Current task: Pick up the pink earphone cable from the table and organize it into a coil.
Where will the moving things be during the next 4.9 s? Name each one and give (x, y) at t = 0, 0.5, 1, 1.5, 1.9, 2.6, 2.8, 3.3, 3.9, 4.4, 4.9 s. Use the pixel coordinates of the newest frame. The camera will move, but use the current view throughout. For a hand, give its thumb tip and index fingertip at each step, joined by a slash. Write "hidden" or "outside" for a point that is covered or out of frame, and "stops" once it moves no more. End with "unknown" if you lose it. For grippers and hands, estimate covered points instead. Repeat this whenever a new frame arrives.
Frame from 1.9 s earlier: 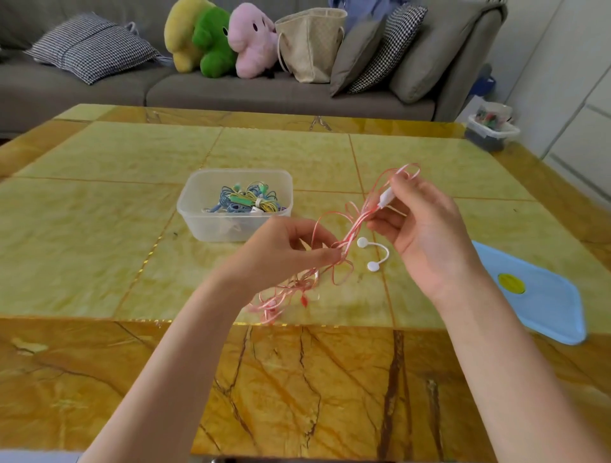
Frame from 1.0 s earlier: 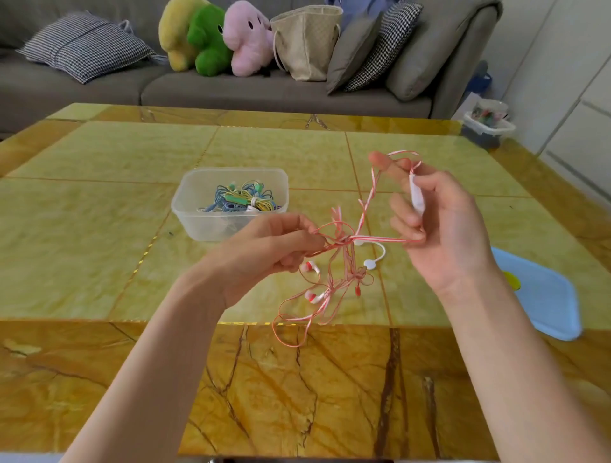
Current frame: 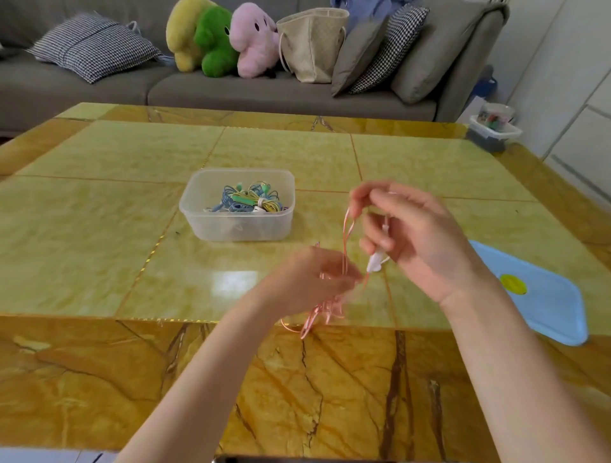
pink earphone cable: (334, 296) (283, 247) (312, 289) (316, 258) (310, 262) (343, 250) (334, 257) (359, 235) (356, 255) (347, 249) (296, 236)
left hand: (351, 278)/(361, 275) (250, 191)/(264, 205) (345, 258)/(338, 240) (315, 224)/(314, 228) (309, 224)/(314, 227) (289, 217)/(294, 220) (257, 197)/(257, 192) (274, 182)/(295, 242) (249, 244)/(250, 224) (324, 224)/(331, 235) (269, 186)/(280, 195)
right hand: (365, 198)/(347, 199) (346, 240)/(342, 224) (372, 208)/(361, 214) (398, 207)/(385, 192) (346, 204)/(343, 213) (359, 207)/(372, 221) (328, 242)/(345, 253) (363, 190)/(377, 225) (422, 168)/(372, 192) (430, 162)/(380, 150) (356, 223)/(345, 207)

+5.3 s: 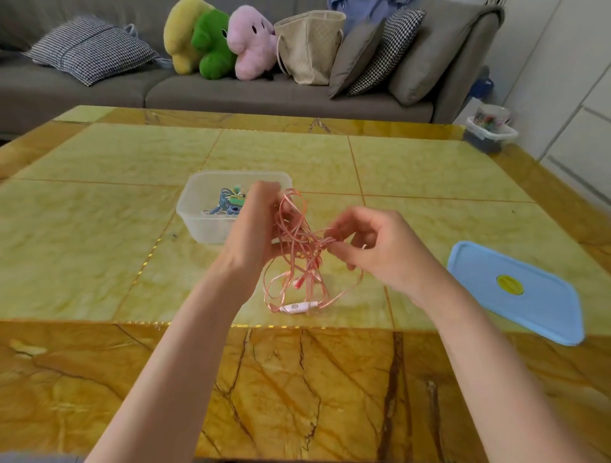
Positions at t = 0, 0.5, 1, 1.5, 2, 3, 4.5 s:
pink earphone cable: (301, 248) (327, 237) (277, 241) (282, 272) (297, 277) (286, 284) (315, 273)
left hand: (295, 188)/(296, 213) (304, 229)/(305, 224) (245, 182)/(292, 230) (241, 209)/(231, 193) (319, 237)/(331, 237) (291, 223)/(296, 231) (336, 225)/(338, 225)
right hand: (319, 245)/(323, 235) (391, 186)/(403, 184) (374, 175)/(350, 221) (371, 213)/(365, 201) (378, 193)/(373, 187) (445, 173)/(442, 175) (351, 219)/(356, 215)

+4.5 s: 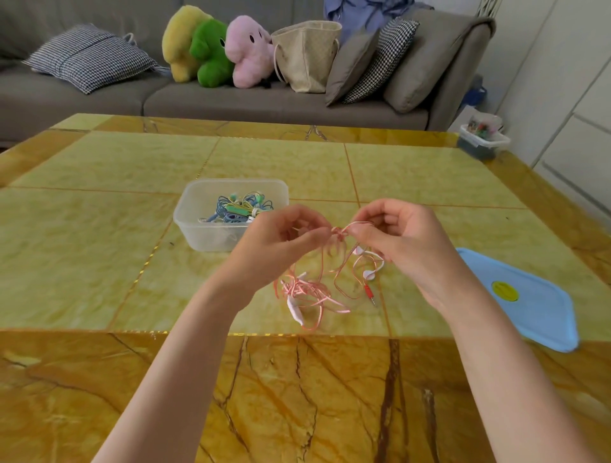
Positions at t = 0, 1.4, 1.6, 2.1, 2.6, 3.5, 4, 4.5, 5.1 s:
pink earphone cable: (310, 282) (283, 269) (289, 287) (288, 291) (281, 283) (346, 285) (355, 284) (334, 267) (332, 264)
left hand: (331, 234)/(333, 234) (228, 220)/(253, 212) (262, 240)/(269, 224) (277, 281)/(279, 279) (267, 270)/(275, 264) (295, 219)/(308, 233) (333, 257)/(333, 247) (315, 235)/(311, 242) (309, 213)/(300, 214)
right hand: (346, 227)/(350, 224) (434, 174)/(430, 179) (399, 184)/(396, 191) (372, 270)/(375, 279) (310, 284)/(309, 294) (344, 236)/(348, 209) (335, 234)/(336, 241) (350, 226)/(354, 236) (346, 221)/(345, 239)

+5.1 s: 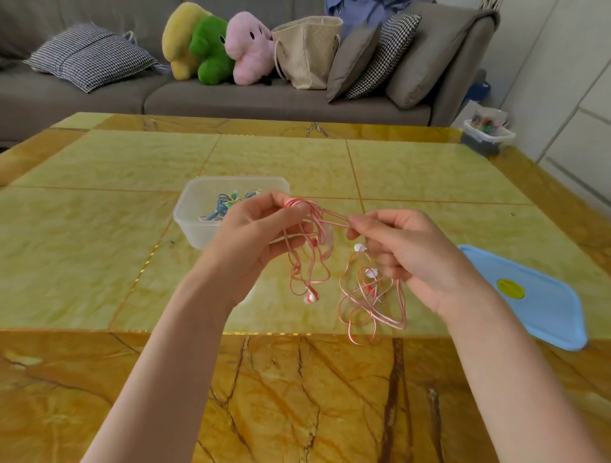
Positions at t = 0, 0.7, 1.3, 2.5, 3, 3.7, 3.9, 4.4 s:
pink earphone cable: (334, 263) (323, 251) (340, 244) (349, 262) (345, 255) (324, 294) (335, 296) (353, 281)
left hand: (310, 210)/(301, 211) (250, 170)/(299, 207) (215, 184)/(215, 189) (232, 196)/(248, 223) (236, 195)/(246, 231) (285, 207)/(285, 219) (330, 220)/(328, 248) (316, 208)/(329, 237)
right hand: (348, 218)/(348, 236) (363, 218)/(358, 226) (405, 189)/(397, 197) (452, 163)/(402, 198) (511, 126)/(424, 136) (372, 277)/(352, 244) (319, 252)/(308, 225) (393, 192)/(392, 196)

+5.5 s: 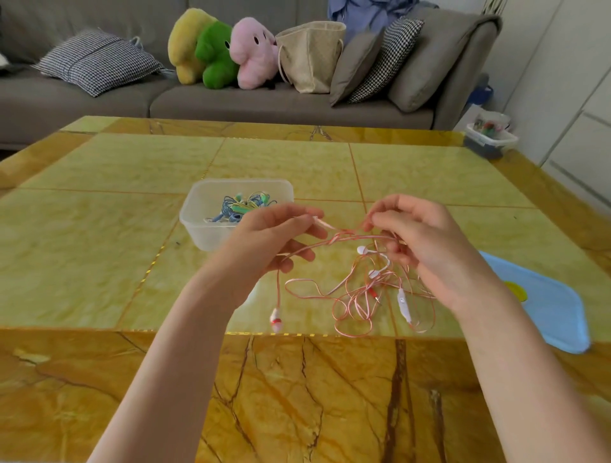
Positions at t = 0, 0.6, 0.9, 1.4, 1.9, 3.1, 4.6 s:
pink earphone cable: (358, 282) (356, 284) (357, 283) (358, 288) (354, 289) stops
left hand: (313, 219)/(328, 217) (332, 215)/(333, 222) (322, 196)/(351, 234) (352, 257)/(366, 245) (339, 255)/(355, 255) (335, 231)/(333, 244) (352, 264)/(356, 242)
right hand: (366, 221)/(366, 219) (344, 224)/(345, 225) (348, 214)/(346, 218) (359, 222)/(360, 226) (332, 241)/(320, 227) (326, 239)/(328, 236) (351, 229)/(351, 222)

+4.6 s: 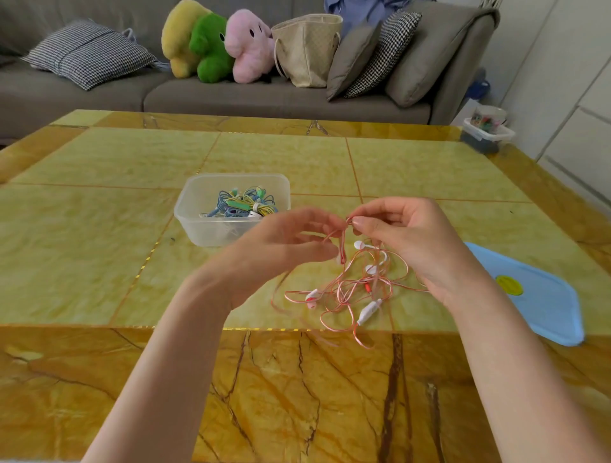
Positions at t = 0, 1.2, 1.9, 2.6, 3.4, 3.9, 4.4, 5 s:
pink earphone cable: (351, 286) (346, 282) (345, 267) (323, 290) (341, 282) (345, 287) (329, 288) (362, 278)
left hand: (349, 258)/(353, 236) (291, 198)/(293, 204) (245, 235)/(244, 227) (277, 284)/(282, 282) (279, 214)/(276, 222) (309, 205)/(328, 226) (313, 210)/(324, 192) (340, 249)/(353, 275)
right hand: (348, 223)/(347, 215) (365, 215)/(366, 219) (467, 176)/(445, 162) (316, 292)/(323, 285) (376, 195)/(373, 207) (366, 209)/(364, 221) (311, 216)/(293, 233) (382, 193)/(376, 190)

